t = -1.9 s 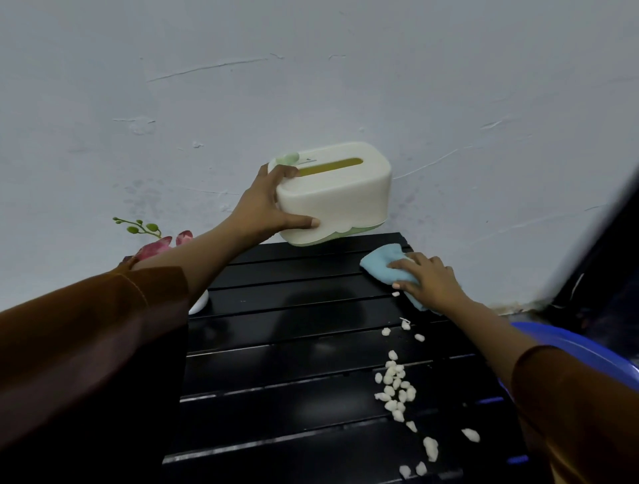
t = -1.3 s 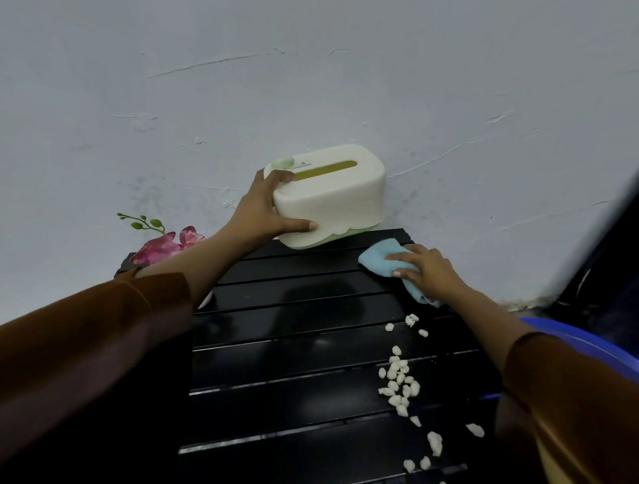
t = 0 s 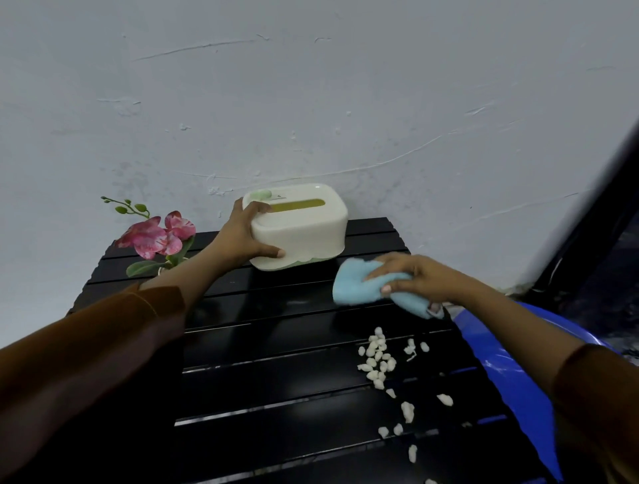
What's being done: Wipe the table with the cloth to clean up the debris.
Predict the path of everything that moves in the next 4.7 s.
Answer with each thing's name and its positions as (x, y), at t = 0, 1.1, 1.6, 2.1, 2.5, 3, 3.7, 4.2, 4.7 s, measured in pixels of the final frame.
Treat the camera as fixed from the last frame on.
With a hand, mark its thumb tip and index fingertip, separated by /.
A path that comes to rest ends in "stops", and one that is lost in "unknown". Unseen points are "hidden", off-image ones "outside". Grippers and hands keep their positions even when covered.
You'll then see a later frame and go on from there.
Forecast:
cream tissue box: (298, 227) (282, 241) stops
light blue cloth: (374, 285) (311, 347) (295, 435) (312, 425) (305, 428) (308, 417) (357, 353) (333, 352) (399, 346)
bunch of small white debris pieces: (380, 364) (380, 364) (380, 364) (380, 364) (380, 364) (380, 364) (401, 361) (397, 364) (435, 374)
left hand: (283, 253)/(270, 210) (249, 273)/(230, 222) (264, 362)/(235, 307) (355, 396)/(321, 354) (335, 424)/(325, 381) (340, 397)/(312, 380) (382, 339)/(378, 314) (366, 346)/(353, 310) (427, 338)/(420, 303)
right hand: (380, 291)/(364, 279) (306, 349)/(300, 323) (297, 437)/(303, 383) (507, 478)/(509, 423) outside/(508, 431) (510, 483)/(508, 427) stops

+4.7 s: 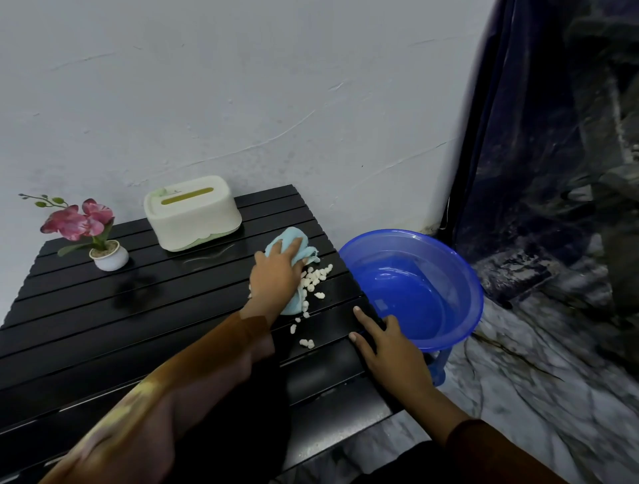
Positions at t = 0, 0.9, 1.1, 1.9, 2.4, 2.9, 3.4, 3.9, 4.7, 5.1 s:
light blue cloth: (286, 267) (275, 265) (265, 270) (305, 261) (289, 273) (233, 301) (287, 315) (281, 315) (283, 285) (307, 265)
bunch of small white debris pieces: (313, 281) (313, 282) (313, 282) (327, 284) (326, 286) (326, 286) (327, 285) (338, 289) stops
left hand: (302, 257)/(298, 235) (299, 255)/(291, 241) (285, 253)/(280, 245) (326, 245)/(318, 232) (312, 258)/(305, 245) (254, 280)/(245, 266) (303, 291)/(288, 280) (292, 287)/(272, 281) (294, 260)/(277, 254) (324, 244)/(312, 236)
right hand: (352, 329)/(356, 299) (352, 328)/(356, 299) (353, 329)/(357, 299) (352, 330)/(356, 299) (353, 329)/(357, 299) (355, 331)/(358, 301) (363, 339)/(373, 306) stops

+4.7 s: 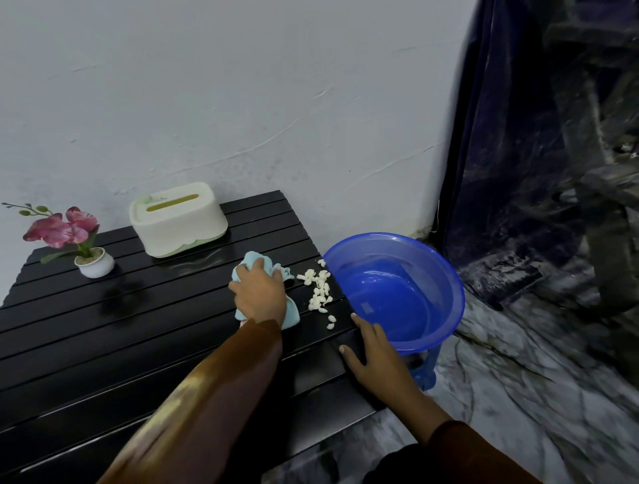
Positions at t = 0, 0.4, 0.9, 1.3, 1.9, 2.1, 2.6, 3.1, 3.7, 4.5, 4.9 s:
light blue cloth: (265, 289) (290, 270) (267, 287) (303, 287) (285, 310) (300, 302) (301, 279) (313, 287) (230, 311) (1, 443) outside
bunch of small white debris pieces: (319, 289) (320, 289) (321, 292) (331, 284) (335, 293) (334, 289) (356, 302) (355, 299) hidden hidden hidden
left hand: (275, 264)/(260, 258) (306, 248)/(296, 241) (282, 262)/(268, 254) (315, 261)/(300, 255) (300, 287)/(281, 280) (314, 281)/(296, 274) (309, 249)/(291, 246) (327, 260)/(307, 254) (231, 287)/(212, 276) outside outside
right hand: (339, 339)/(352, 305) (340, 339)/(352, 304) (339, 340)/(352, 305) (340, 338)/(353, 305) (339, 341)/(354, 308) (338, 342)/(355, 308) (338, 343)/(357, 311) (338, 342)/(357, 309) (333, 344)/(343, 309) stops

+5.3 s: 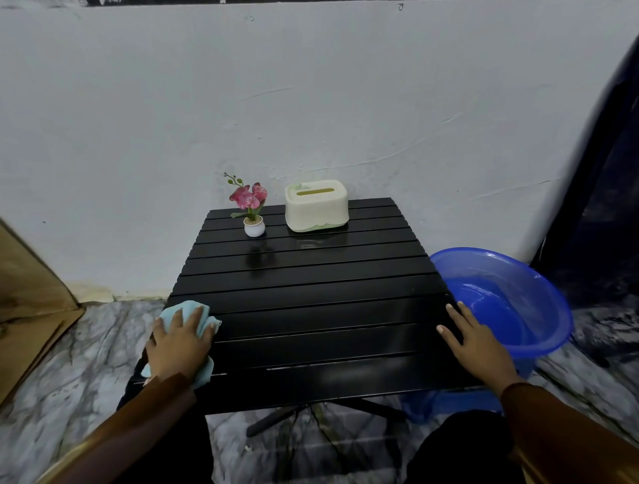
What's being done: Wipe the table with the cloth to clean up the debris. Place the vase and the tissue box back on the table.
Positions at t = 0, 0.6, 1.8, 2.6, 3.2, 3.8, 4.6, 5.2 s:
light blue cloth: (185, 341) (206, 354) stops
small white vase with pink orchid: (251, 208) (251, 208) (253, 209) (268, 234) (277, 273) stops
left hand: (209, 323)/(200, 305) (213, 265)/(206, 260) (206, 251)/(195, 255) (209, 270)/(188, 256) (210, 309)/(191, 289) (211, 304)/(191, 282) (270, 235)/(255, 219) (300, 222)/(280, 202)
right hand: (439, 326)/(447, 303) (329, 279)/(331, 261) (246, 228)/(260, 221) (262, 261)/(273, 249) (261, 301)/(285, 284) (266, 301)/(291, 280) (327, 221)/(340, 205) (330, 221)/(346, 204)

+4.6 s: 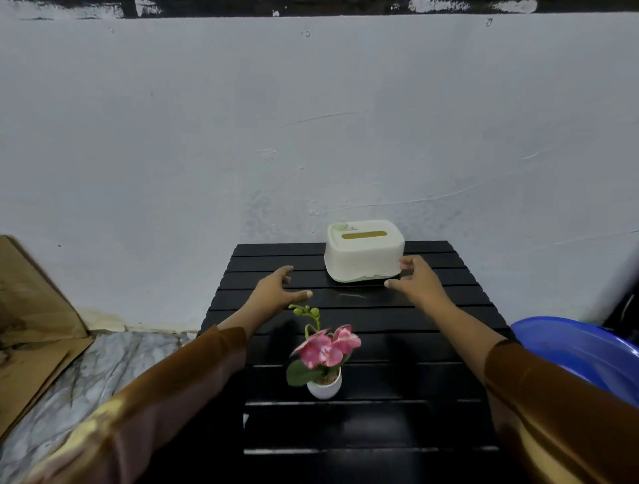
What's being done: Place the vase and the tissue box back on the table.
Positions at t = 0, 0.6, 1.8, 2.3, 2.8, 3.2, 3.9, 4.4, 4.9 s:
cream tissue box: (364, 250) (365, 250) (403, 227) (458, 279) (443, 324) (431, 336) (434, 349) (433, 352) (435, 354)
left hand: (312, 294)/(292, 268) (345, 274)/(319, 244) (374, 253)/(352, 216) (430, 313)/(400, 272) (420, 364)/(389, 317) (410, 377)/(379, 329) (399, 381)/(374, 332) (396, 384)/(371, 335) (398, 385)/(366, 339)
right hand: (385, 281)/(400, 258) (381, 273)/(398, 251) (428, 256)/(449, 222) (491, 316)/(503, 274) (474, 363)/(484, 320) (462, 374)/(473, 332) (457, 391)/(480, 353) (455, 396)/(480, 357) (456, 402)/(485, 354)

